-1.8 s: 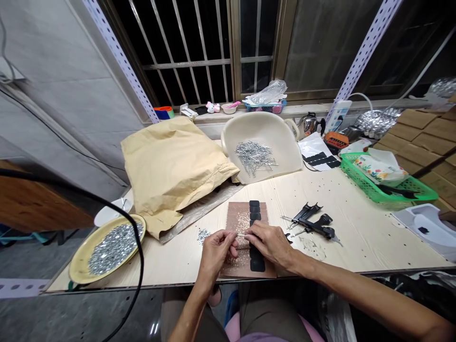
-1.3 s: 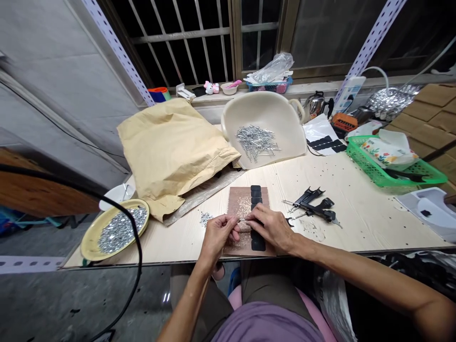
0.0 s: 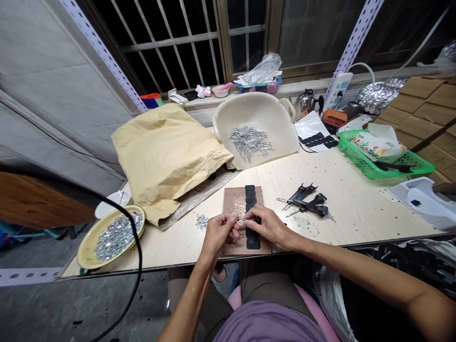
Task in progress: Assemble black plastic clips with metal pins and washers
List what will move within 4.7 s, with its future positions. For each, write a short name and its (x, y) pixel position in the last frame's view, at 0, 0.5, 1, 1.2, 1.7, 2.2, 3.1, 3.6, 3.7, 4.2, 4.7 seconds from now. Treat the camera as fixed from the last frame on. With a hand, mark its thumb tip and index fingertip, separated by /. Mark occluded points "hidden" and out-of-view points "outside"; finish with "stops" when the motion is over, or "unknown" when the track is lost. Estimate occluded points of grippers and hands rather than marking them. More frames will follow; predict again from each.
black plastic clip with metal pin: (252, 220) (252, 222) (254, 219) (254, 217) (253, 219) (250, 219) (205, 202) (254, 220) stops
left hand: (239, 215)/(239, 225) (239, 215)/(238, 224) (241, 213)/(242, 220) (241, 213)/(242, 217) (241, 214)/(241, 217) (237, 214)/(238, 220) (193, 200)/(193, 199) (239, 215)/(240, 221) (240, 216)/(241, 223) (241, 216)/(242, 223) (241, 214)/(242, 219)
right hand: (246, 220)/(246, 224) (247, 219)/(246, 222) (249, 218)/(246, 218) (249, 217)/(247, 217) (249, 219)/(245, 217) (245, 219)/(243, 221) (203, 205)/(200, 203) (248, 220)/(245, 219) stops

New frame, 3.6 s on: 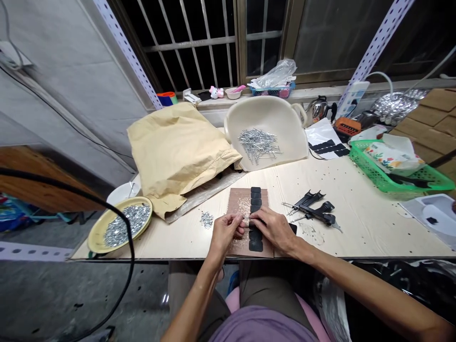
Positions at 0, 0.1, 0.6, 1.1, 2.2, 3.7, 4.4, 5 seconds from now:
black plastic clip with metal pin: (259, 221) (258, 221) (260, 223) (259, 220) (269, 208) (270, 209) (269, 210) (323, 192)
left hand: (244, 215)/(244, 221) (244, 215)/(245, 222) (246, 216)/(246, 223) (246, 214)/(246, 219) (235, 208)/(240, 211) (235, 214)/(237, 214) stops
right hand: (253, 220)/(250, 219) (254, 220)/(250, 220) (255, 220)/(252, 220) (253, 218)/(252, 220) (266, 207)/(265, 208) (261, 201)/(261, 207) (259, 207)/(261, 211) (306, 184)/(304, 186)

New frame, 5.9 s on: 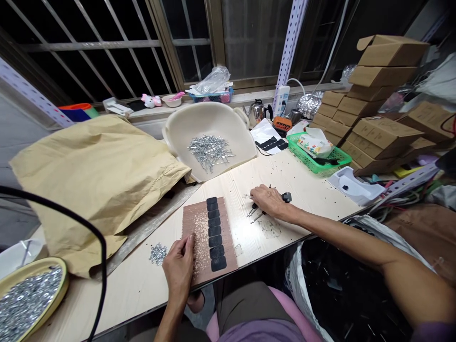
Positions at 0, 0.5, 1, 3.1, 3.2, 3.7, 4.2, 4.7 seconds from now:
bunch of assembled black clips with pins: (264, 206) (274, 201) (272, 200) hidden hidden hidden hidden hidden
left hand: (193, 238)/(194, 238) (193, 239)/(195, 237) (193, 238)/(195, 237) (307, 315)/(302, 286) (307, 315)/(302, 286) outside/(354, 328) outside (228, 273)/(236, 258)
right hand: (253, 197)/(255, 198) (260, 212)/(253, 209) (254, 211)/(256, 215) (438, 252)/(432, 257) (434, 252)/(429, 259) (387, 271)/(394, 253) (368, 287)/(386, 268) (268, 215)/(264, 201)

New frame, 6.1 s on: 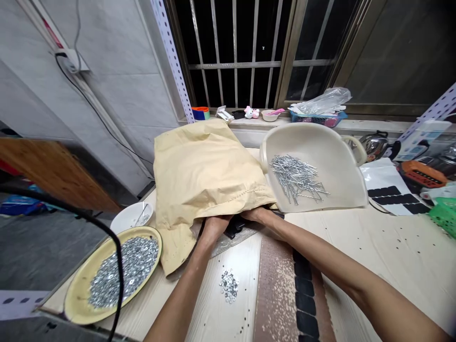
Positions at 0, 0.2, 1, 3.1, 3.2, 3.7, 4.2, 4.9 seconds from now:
bunch of black plastic clips: (235, 226) (238, 230) (219, 253) (270, 308) (261, 294) (250, 276) (232, 270) (254, 266)
left hand: (237, 209)/(234, 201) (232, 216)/(230, 207) (234, 259)/(236, 245) (260, 302)/(277, 286) (259, 299)/(266, 279) (262, 277)/(259, 254) (258, 275)/(247, 255) (274, 274)/(262, 248)

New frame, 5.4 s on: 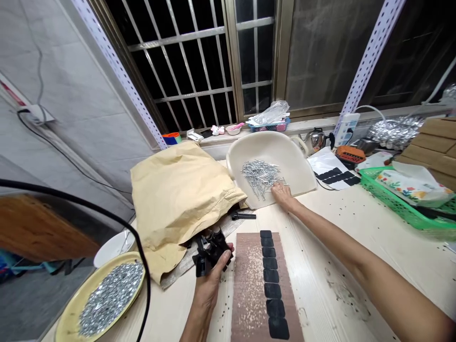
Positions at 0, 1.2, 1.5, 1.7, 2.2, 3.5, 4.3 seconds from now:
bunch of black plastic clips: (212, 252) (222, 253) (226, 255) (224, 256) (216, 254) (235, 250) (216, 243)
thin metal pin: hidden (243, 221) (240, 233) (236, 238) hidden hidden hidden
thin metal pin: hidden hidden hidden hidden (263, 189) (238, 227) (234, 263)
left hand: (228, 251)/(226, 243) (235, 258)/(232, 249) (242, 262)/(239, 250) (241, 261)/(238, 250) (234, 258)/(232, 247) (243, 258)/(242, 245) (233, 249)/(228, 237)
right hand: (275, 189)/(271, 191) (248, 225)/(247, 223) (243, 231)/(243, 228) (240, 239)/(241, 238) (266, 193)/(261, 193) (242, 225)/(240, 216) (261, 191)/(259, 194)

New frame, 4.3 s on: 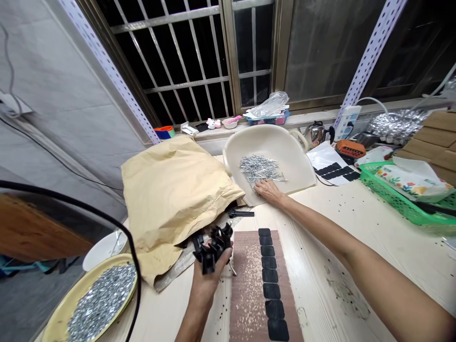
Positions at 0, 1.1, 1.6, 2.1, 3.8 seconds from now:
bunch of black plastic clips: (213, 247) (220, 254) (209, 245) (213, 247) (206, 239)
thin metal pin: (232, 268) (233, 291) (227, 269) (234, 280) (223, 269)
left hand: (231, 253)/(225, 239) (242, 261)/(235, 253) (228, 250)/(224, 240) (230, 252)/(227, 246) (222, 243)/(220, 240)
right hand: (259, 189)/(257, 192) (223, 247)/(209, 246) (263, 188)/(267, 193) unknown

